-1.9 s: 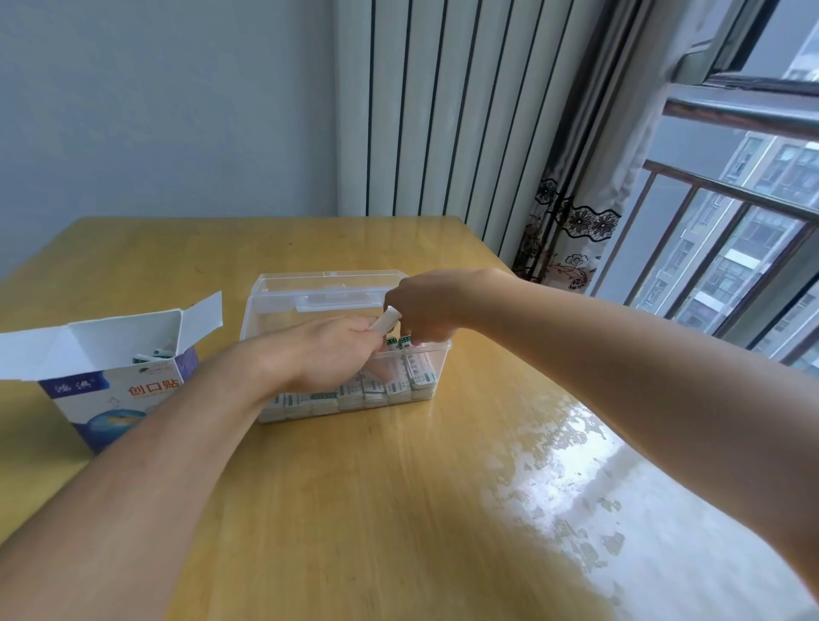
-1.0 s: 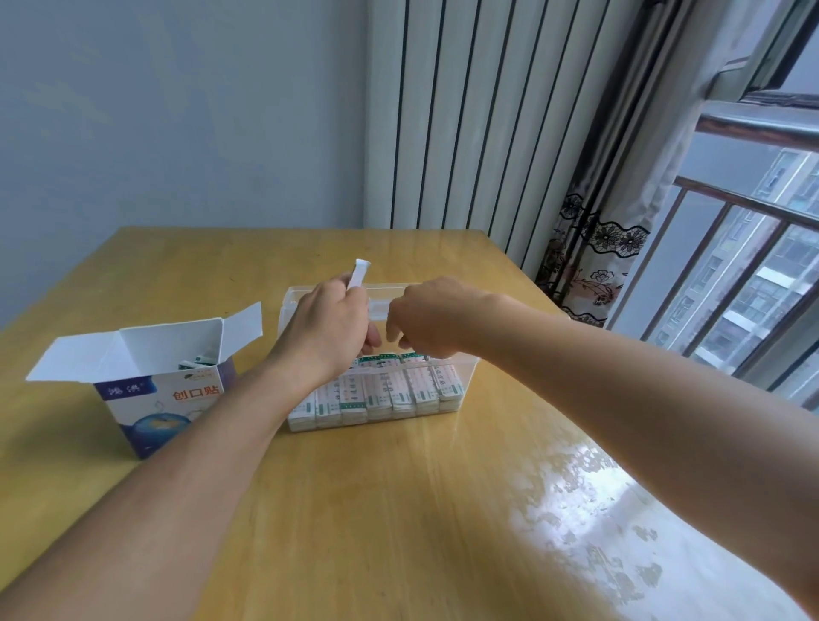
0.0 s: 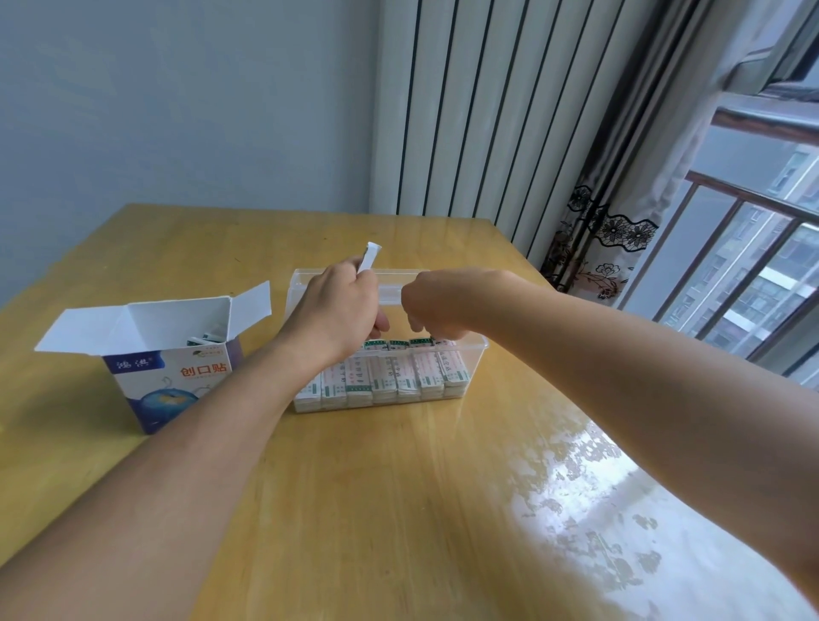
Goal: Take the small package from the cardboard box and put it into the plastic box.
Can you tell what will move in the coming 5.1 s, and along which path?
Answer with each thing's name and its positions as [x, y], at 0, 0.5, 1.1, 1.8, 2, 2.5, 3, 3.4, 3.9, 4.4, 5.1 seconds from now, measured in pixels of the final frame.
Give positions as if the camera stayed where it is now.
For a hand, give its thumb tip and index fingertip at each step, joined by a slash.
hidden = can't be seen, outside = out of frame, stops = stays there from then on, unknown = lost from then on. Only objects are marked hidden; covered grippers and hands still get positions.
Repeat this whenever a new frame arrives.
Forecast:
white and green wrapped bandage stack: [367, 261] [367, 260] [351, 238] [312, 265] [149, 201] [96, 222] [102, 219] [108, 220] [106, 218] [117, 216] [132, 215]
white and green wrapped bandage stack: hidden hidden hidden hidden hidden hidden hidden hidden hidden [190, 301] [185, 246]
left hand: [362, 274]/[377, 283] [361, 274]/[376, 283] [352, 268]/[367, 269] [334, 251]/[355, 272] [171, 218]/[198, 229] [114, 235]/[145, 237] [111, 228]/[144, 236] [112, 224]/[152, 234] [112, 223]/[151, 234] [122, 214]/[160, 240] [131, 208]/[170, 244]
right hand: [438, 324]/[414, 317] [445, 326]/[420, 323] [377, 197]/[361, 173] [324, 207]/[314, 180] [290, 225]/[273, 205] [144, 370]/[202, 360] [186, 374]/[170, 361] [185, 356]/[156, 338] [199, 371]/[159, 346] [199, 320]/[176, 314] [161, 244]/[161, 238]

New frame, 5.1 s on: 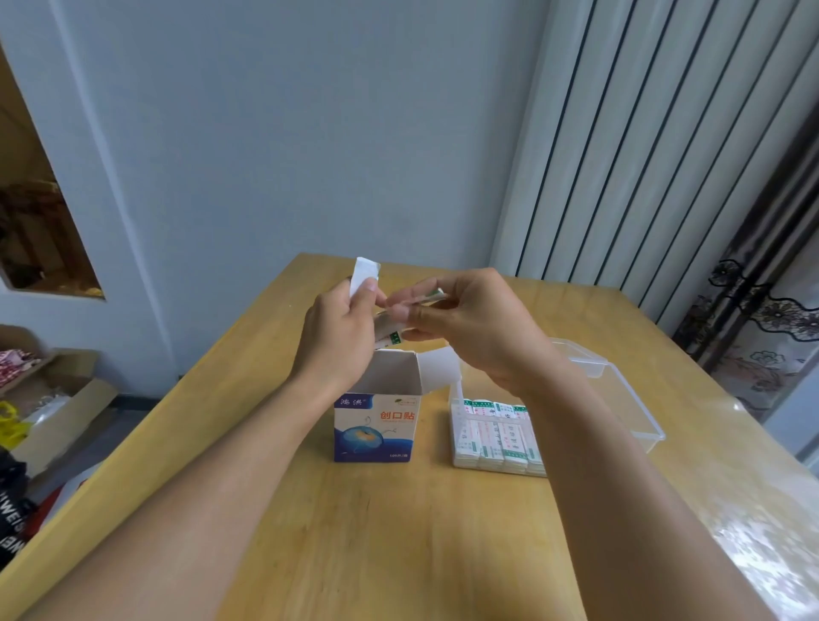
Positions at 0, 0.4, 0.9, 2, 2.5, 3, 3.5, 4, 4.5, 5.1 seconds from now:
white and green wrapped bandage stack: [363, 280] [354, 267] [398, 311] [409, 312] [407, 312] [402, 306] [388, 298] [388, 302] [374, 300] [386, 300]
white and green wrapped bandage stack: [409, 311] [407, 315] [429, 299] [442, 311] [433, 317] [433, 318] [416, 314] [423, 322] [423, 308] [413, 314]
left hand: [365, 275]/[383, 304] [356, 262]/[382, 285] [406, 269]/[424, 325] [402, 303]/[448, 314] [412, 306]/[444, 313] [409, 298]/[443, 309] [394, 312]/[419, 317] [399, 317]/[418, 323] [394, 306]/[418, 306] [400, 332]/[425, 312]
right hand: [394, 309]/[392, 304] [390, 314]/[395, 315] [420, 295]/[435, 295] [432, 307]/[441, 279] [424, 312]/[448, 292] [424, 316]/[439, 287] [423, 304]/[405, 283] [427, 315]/[411, 310] [441, 290]/[425, 278] [425, 287]/[418, 271]

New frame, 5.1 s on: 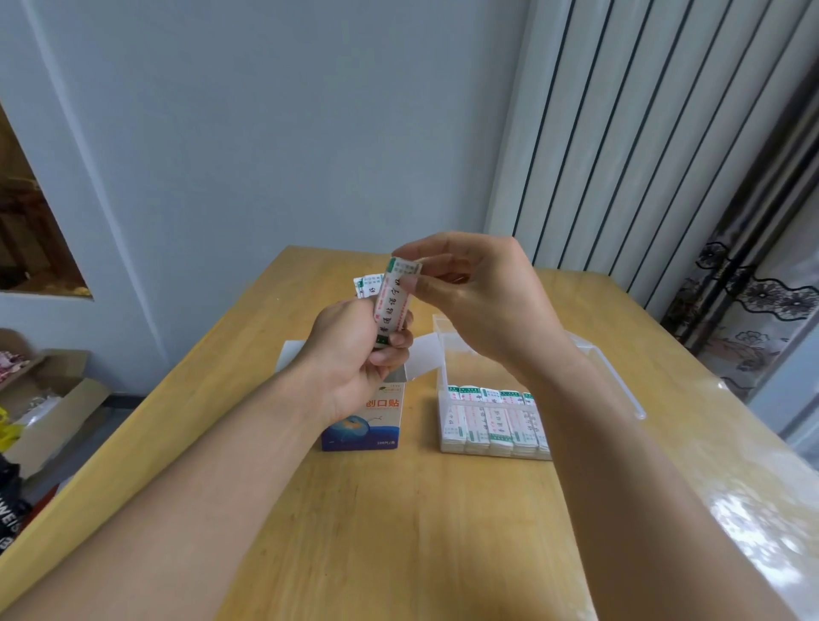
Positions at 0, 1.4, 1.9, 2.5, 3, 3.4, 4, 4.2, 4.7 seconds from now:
white and green wrapped bandage stack: [369, 289] [363, 303] [363, 303] [361, 302] [362, 303] [363, 303] [370, 300] [421, 316] [438, 332]
white and green wrapped bandage stack: [394, 302] [455, 404] [454, 404] [454, 408] stops
left hand: [383, 321]/[408, 300] [365, 281]/[374, 283] [364, 281]/[373, 283] [364, 280]/[374, 284] [367, 279]/[375, 284] [367, 280]/[375, 283] [363, 278]/[394, 287] [423, 306]/[452, 314] [444, 342]/[469, 348]
right hand: [405, 275]/[398, 259] [457, 384]/[442, 376] [464, 391]/[451, 384] [468, 376]/[454, 372] [457, 387]/[449, 374] [461, 395]/[448, 377] [462, 324]/[465, 314] [448, 271]/[446, 261] [439, 303]/[446, 293]

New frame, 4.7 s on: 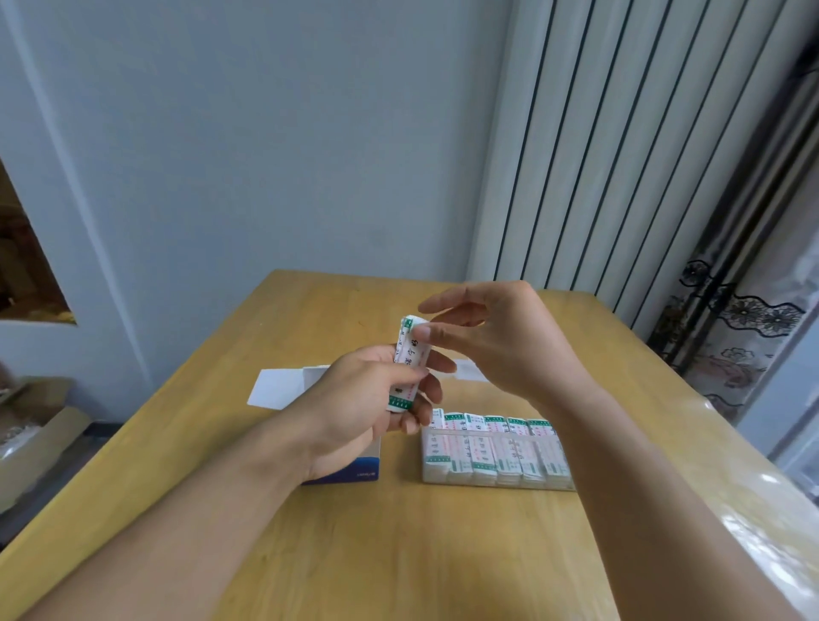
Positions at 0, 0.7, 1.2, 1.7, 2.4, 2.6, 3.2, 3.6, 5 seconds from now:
blue and white cardboard bandage box: [353, 461] [353, 461] [353, 461] [353, 461] [353, 461] [353, 461] [353, 461] [330, 447] [338, 422]
white and green wrapped bandage stack: [408, 362] [474, 350] [465, 428] [462, 439] [464, 453] stops
left hand: [420, 370]/[446, 375] [415, 325]/[434, 345] [405, 322]/[425, 338] [402, 321]/[421, 337] [398, 316]/[417, 332] [387, 312]/[409, 325] [316, 305]/[331, 324] [340, 406]/[332, 361] [356, 453]/[323, 362]
right hand: [414, 330]/[421, 320] [492, 326]/[485, 318] [475, 405]/[461, 397] [463, 410]/[452, 404] [460, 414]/[449, 405] [469, 409]/[455, 410] [415, 349]/[411, 338] [361, 410]/[345, 378] [345, 352]/[341, 369]

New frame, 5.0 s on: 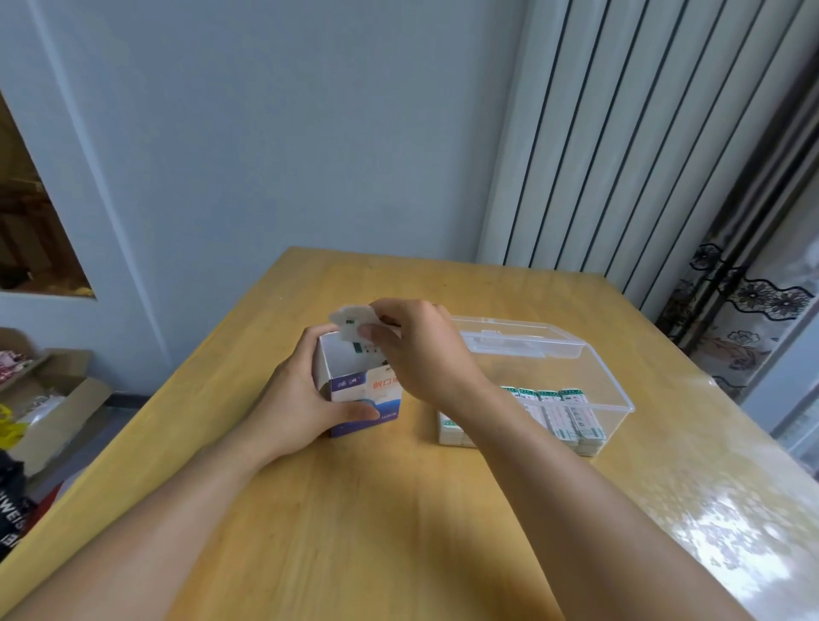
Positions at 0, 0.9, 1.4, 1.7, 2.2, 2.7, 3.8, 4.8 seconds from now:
blue and white cardboard bandage box: [362, 387] [401, 368] stops
bunch of wrapped bandages: [357, 325] [495, 316] [500, 330] [500, 335] [514, 345] [501, 328] [452, 308] [481, 311]
white and green wrapped bandage: hidden hidden [527, 336] [533, 339] [527, 346] [526, 339] [508, 386] [518, 329]
left hand: [379, 415]/[348, 331] [476, 262]/[532, 296] [548, 333]/[560, 348] [569, 338]/[562, 342] [579, 385]/[548, 370] [572, 359]/[550, 351] [507, 320]/[485, 326] [504, 299]/[502, 348]
right hand: [371, 321]/[366, 337] [503, 325]/[473, 325] [515, 297]/[500, 280] [526, 313]/[529, 305] [518, 332]/[526, 322] [520, 325]/[517, 309] [512, 379]/[495, 357] [531, 322]/[529, 305]

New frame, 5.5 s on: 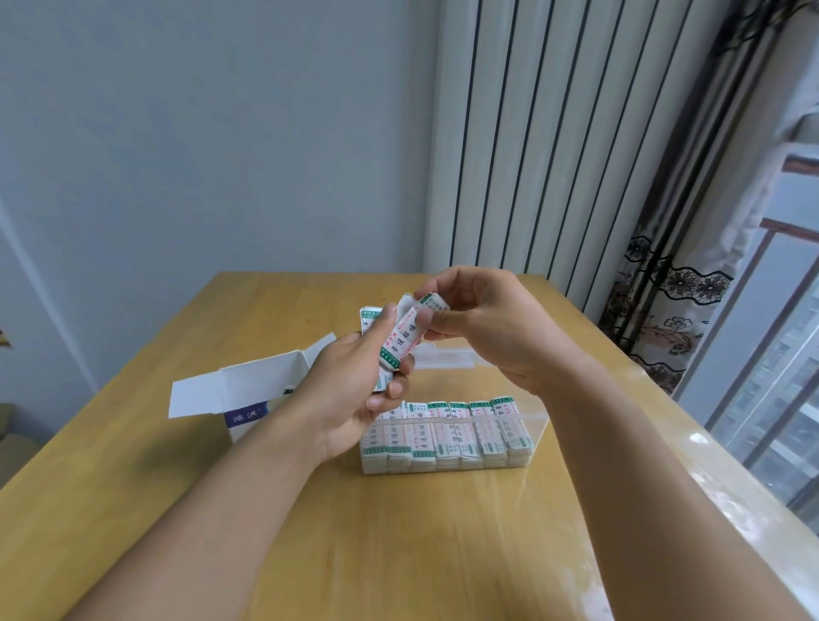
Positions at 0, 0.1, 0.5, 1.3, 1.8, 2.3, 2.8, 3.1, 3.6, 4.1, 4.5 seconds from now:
bunch of wrapped bandages: [379, 337] [378, 336] [369, 329] [368, 338] [370, 339] [371, 340] [371, 340] [371, 341] [372, 341] [372, 341] [393, 350]
white and green wrapped bandage: [409, 332] [407, 330] [443, 352] [424, 423] [422, 427] stops
left hand: [396, 307]/[418, 340] [395, 307]/[418, 339] [366, 298]/[397, 329] [365, 306]/[395, 336] [369, 307]/[398, 337] [370, 307]/[398, 339] [371, 307]/[399, 339] [372, 307]/[398, 339] [372, 308]/[399, 338] [374, 308]/[399, 339] [407, 339]/[425, 346]
right hand: [422, 315]/[421, 305] [425, 308]/[419, 302] [455, 328]/[448, 319] [426, 397]/[409, 385] [433, 395]/[409, 393] [432, 396]/[408, 398] [439, 395]/[443, 395] [427, 397]/[447, 406] [441, 398]/[450, 415] [441, 382]/[449, 419] [405, 312]/[416, 311]

